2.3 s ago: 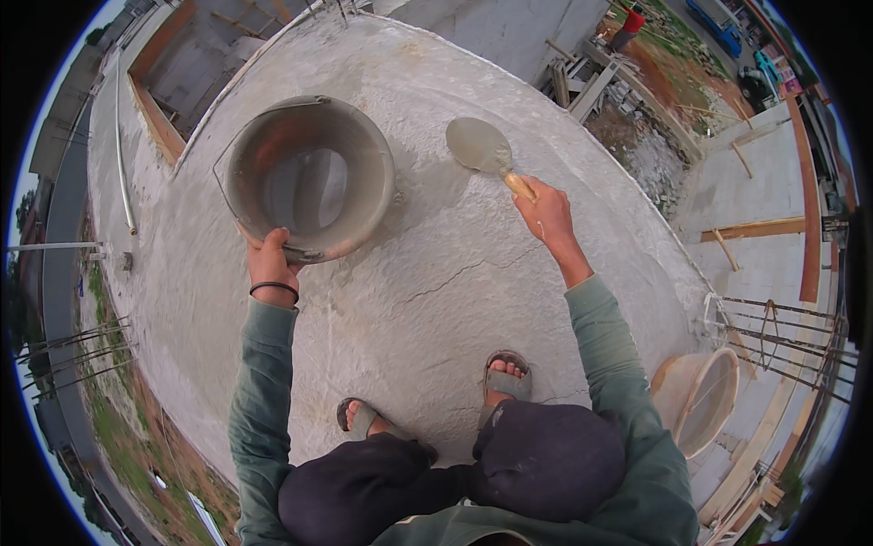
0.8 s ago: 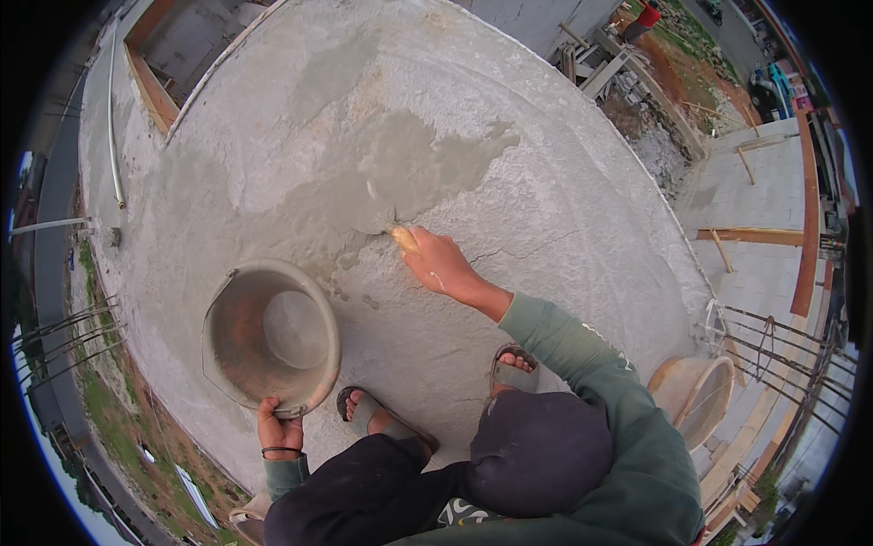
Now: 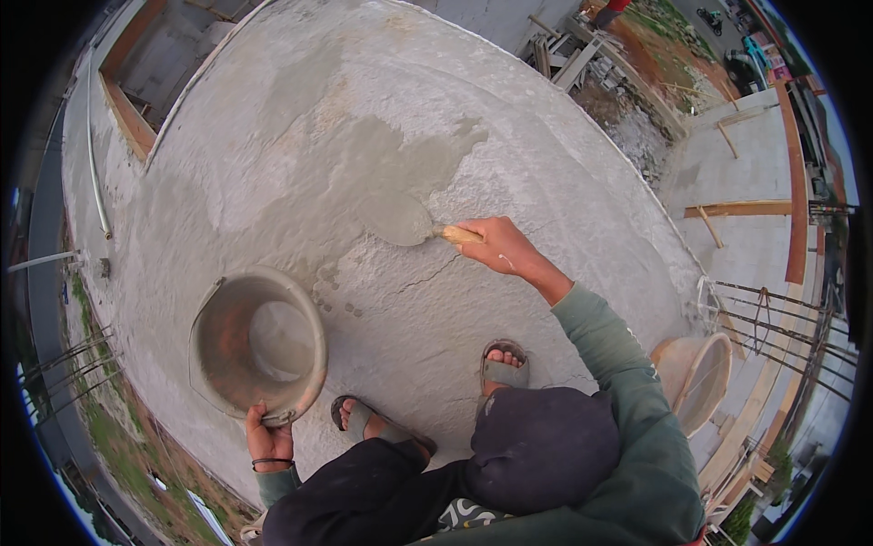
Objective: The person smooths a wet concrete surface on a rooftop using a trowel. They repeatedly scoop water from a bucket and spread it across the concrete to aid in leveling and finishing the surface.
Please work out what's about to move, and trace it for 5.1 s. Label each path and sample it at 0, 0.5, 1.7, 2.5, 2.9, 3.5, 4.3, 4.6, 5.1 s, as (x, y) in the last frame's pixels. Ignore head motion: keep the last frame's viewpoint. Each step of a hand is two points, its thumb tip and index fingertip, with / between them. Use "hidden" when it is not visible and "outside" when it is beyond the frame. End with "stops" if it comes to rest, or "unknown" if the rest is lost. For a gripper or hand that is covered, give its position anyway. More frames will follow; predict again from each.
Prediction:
cement-coated gray bucket: (259, 345) (257, 343) (264, 346) (269, 345) (272, 349) (265, 376) (274, 427) (277, 435) (281, 449)
wooden-handled trowel: (420, 227) (472, 175) (461, 164) (386, 155) (372, 184) (348, 190) (274, 242) (306, 210) (271, 245)
left hand: (259, 404)/(259, 394) (258, 404)/(259, 394) (265, 404)/(266, 396) (271, 404)/(274, 396) (278, 409)/(281, 396) (279, 435)/(279, 421) (299, 483)/(298, 467) (302, 482)/(298, 471) (309, 487)/(305, 479)
right hand: (461, 246)/(459, 234) (510, 207)/(510, 200) (487, 193)/(494, 183) (417, 174)/(418, 155) (406, 203)/(406, 183) (381, 212)/(382, 190) (301, 261)/(304, 250) (333, 241)/(336, 227) (303, 261)/(303, 246)

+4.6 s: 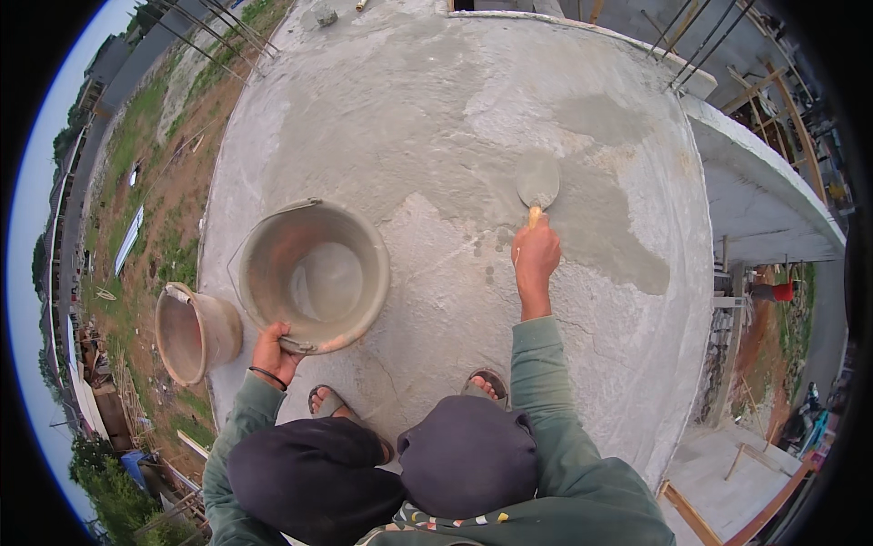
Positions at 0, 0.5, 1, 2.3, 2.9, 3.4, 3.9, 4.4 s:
cement-coated gray bucket: (315, 276) (295, 285) (293, 288) (301, 296) (297, 292) (295, 290) (304, 324) (306, 328)
wooden-handled trowel: (537, 191) (490, 176) (473, 170) (413, 132) (405, 158) (452, 147) (354, 182) (318, 140)
left hand: (284, 327)/(290, 315) (275, 333)/(279, 324) (274, 335)/(279, 326) (281, 348)/(288, 336) (280, 342)/(289, 333) (282, 340)/(290, 330) (288, 376)/(297, 361) (293, 379)/(298, 365)
right hand: (528, 228)/(538, 224) (497, 212)/(506, 205) (467, 202)/(478, 201) (448, 136)/(449, 125) (438, 163)/(437, 153) (475, 164)/(484, 166) (382, 186)/(390, 182) (332, 152)/(342, 148)

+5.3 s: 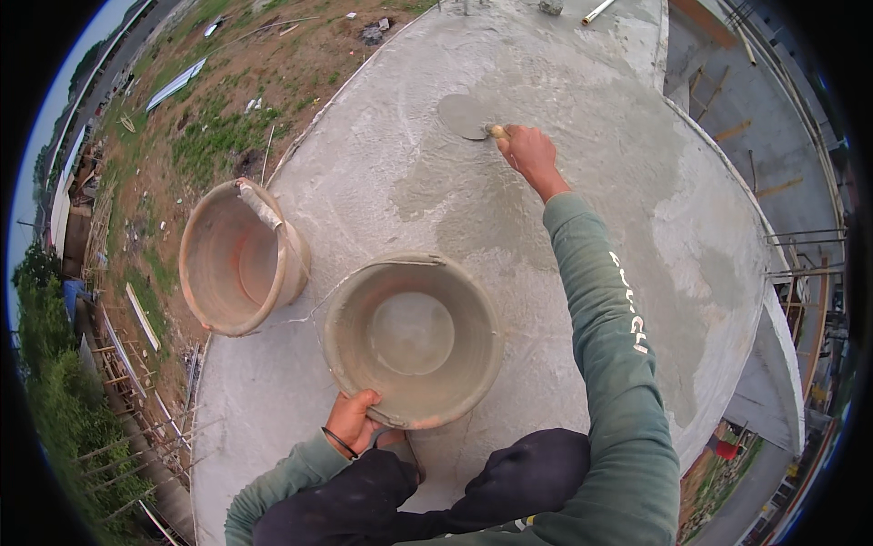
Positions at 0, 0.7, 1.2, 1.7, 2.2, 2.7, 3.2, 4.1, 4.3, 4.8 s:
cement-coated gray bucket: (413, 340) (392, 332) (423, 303) (486, 290) (479, 282) (477, 286) (481, 293) stops
wooden-handled trowel: (476, 123) (632, 242) (624, 293) (653, 346) (655, 316) (683, 315) (696, 274) (645, 327) (674, 364) (663, 382)
left hand: (376, 397)/(377, 372) (348, 390)/(361, 378) (364, 351)/(374, 340) (417, 323)/(429, 313) (413, 314)/(426, 302) (415, 311)/(423, 306) (421, 320)/(431, 309) (423, 317)/(432, 315) stops
right hand: (500, 142)/(505, 136) (640, 274)/(643, 273) (616, 326)/(618, 327) (640, 379)/(641, 373) (633, 327)/(629, 329) (673, 341)/(669, 340) (693, 297)/(692, 299) (636, 363)/(636, 357) (656, 380)/(654, 377) (646, 406)/(652, 401)

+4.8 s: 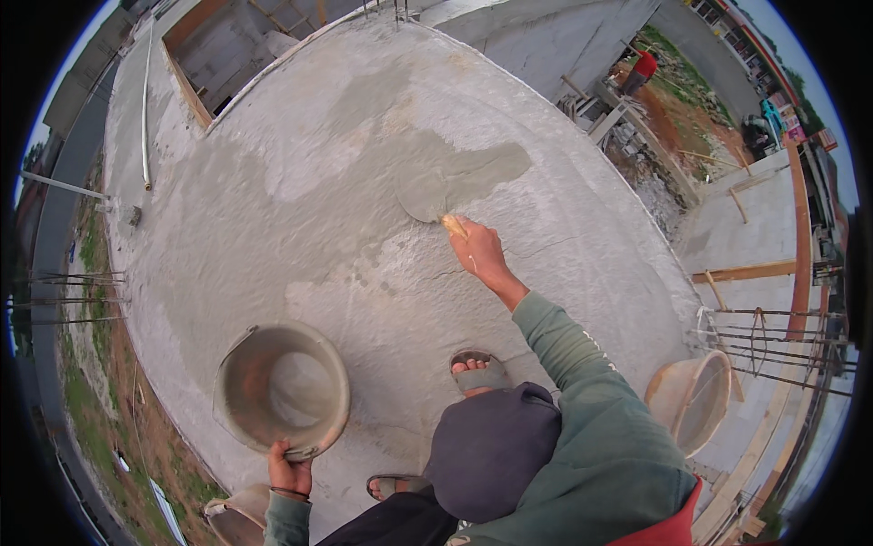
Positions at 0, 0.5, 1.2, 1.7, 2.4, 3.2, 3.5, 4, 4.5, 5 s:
cement-coated gray bucket: (285, 389) (285, 386) (313, 368) (311, 369) (314, 368) (319, 387) (317, 380) (370, 304) (446, 267) (475, 240)
wooden-handled trowel: (434, 207) (441, 225) (501, 192) (537, 187) (409, 228) (378, 251) (463, 251) (438, 284) (471, 282) (582, 245)
left hand: (283, 441)/(285, 433) (279, 440)/(282, 430) (299, 428)/(302, 411) (300, 428)/(304, 408) (303, 428)/(307, 412) (320, 434)/(320, 415) (322, 430)/(310, 402) (367, 344)/(320, 302) (417, 305)/(380, 257) (447, 272)/(416, 236)
right hand: (453, 236)/(458, 219) (476, 242)/(477, 224) (528, 221)/(530, 209) (559, 213)/(563, 201) (445, 246)/(443, 230) (399, 266)/(402, 249) (499, 279)/(503, 258) (492, 324)/(493, 297) (514, 305)/(518, 288) (615, 278)/(615, 265)

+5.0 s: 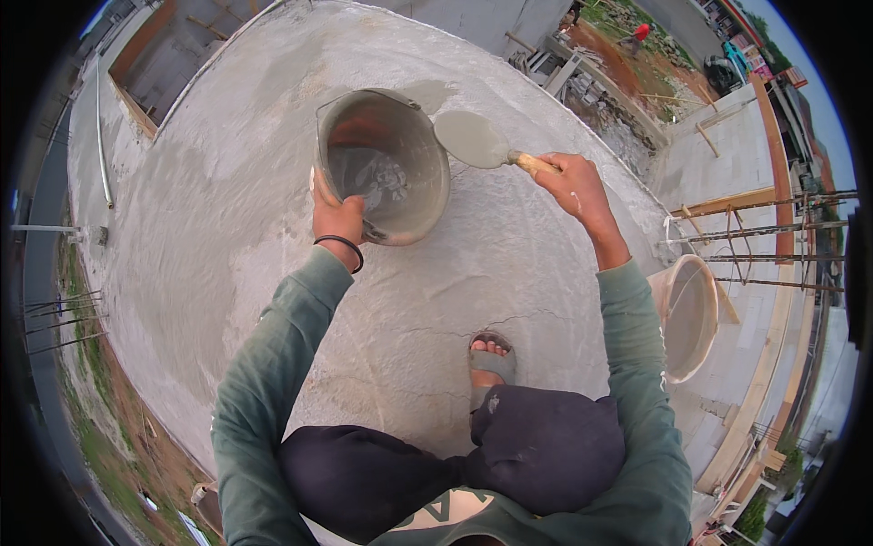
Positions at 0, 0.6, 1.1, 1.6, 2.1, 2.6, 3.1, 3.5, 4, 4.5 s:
cement-coated gray bucket: (382, 167) (423, 140) (432, 134) (376, 154) (310, 183) (248, 238) (238, 329) (247, 333) (253, 313) (253, 303)
wooden-handled trowel: (492, 149) (519, 178) (507, 192) (460, 204) (450, 192) (433, 150) (333, 143) (337, 187) (380, 181) (409, 236)
left hand: (356, 200)/(327, 175) (394, 170)/(362, 130) (406, 165)/(381, 121) (343, 189)/(319, 144) (283, 225)/(251, 189) (227, 294)/(215, 277) (234, 381)/(224, 370) (243, 390)/(233, 377) (243, 370)/(237, 357) (244, 358)/(239, 346)
right hand: (535, 174)/(537, 165) (548, 202)/(552, 201) (535, 214)/(538, 211) (491, 225)/(495, 218) (483, 222)/(490, 209) (463, 177)/(471, 166) (378, 142)/(373, 128) (366, 141)/(351, 134) (433, 174)/(426, 160) (449, 258)/(455, 245)

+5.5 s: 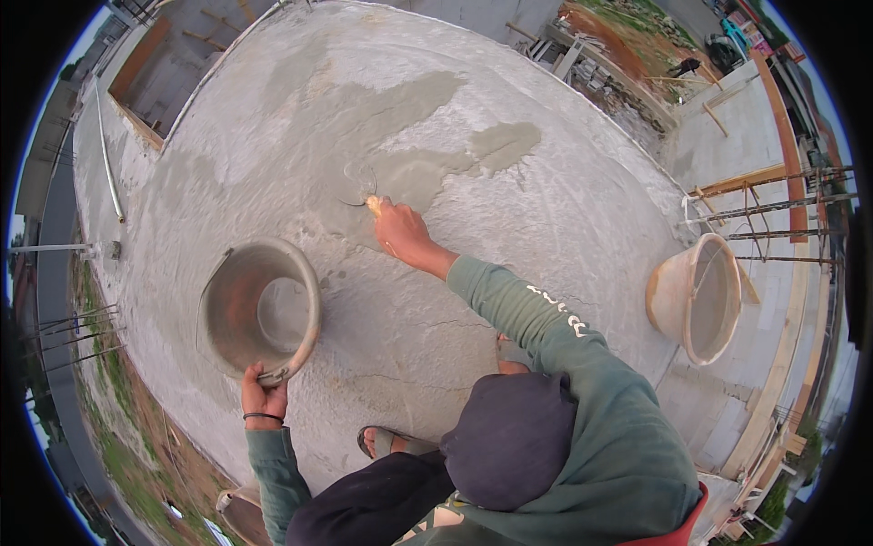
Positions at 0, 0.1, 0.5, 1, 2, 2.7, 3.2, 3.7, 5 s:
wooden-handled trowel: (357, 192) (382, 187) (347, 247) (424, 188) (570, 141) (518, 144) (476, 176) (470, 157) (394, 93)
left hand: (256, 362)/(258, 358) (255, 362)/(257, 357) (251, 356)/(252, 353) (251, 353)/(252, 348) (250, 354)/(251, 348) (253, 353)/(254, 346) (260, 353)/(260, 346) (264, 362)/(265, 354) (269, 375)/(270, 365)
right hand: (381, 226)/(388, 213) (400, 229)/(408, 213) (385, 264)/(387, 252) (450, 225)/(458, 207) (574, 171)/(581, 159) (550, 183)/(553, 164) (518, 206)/(521, 185) (502, 197)/(506, 176) (436, 128)/(430, 105)

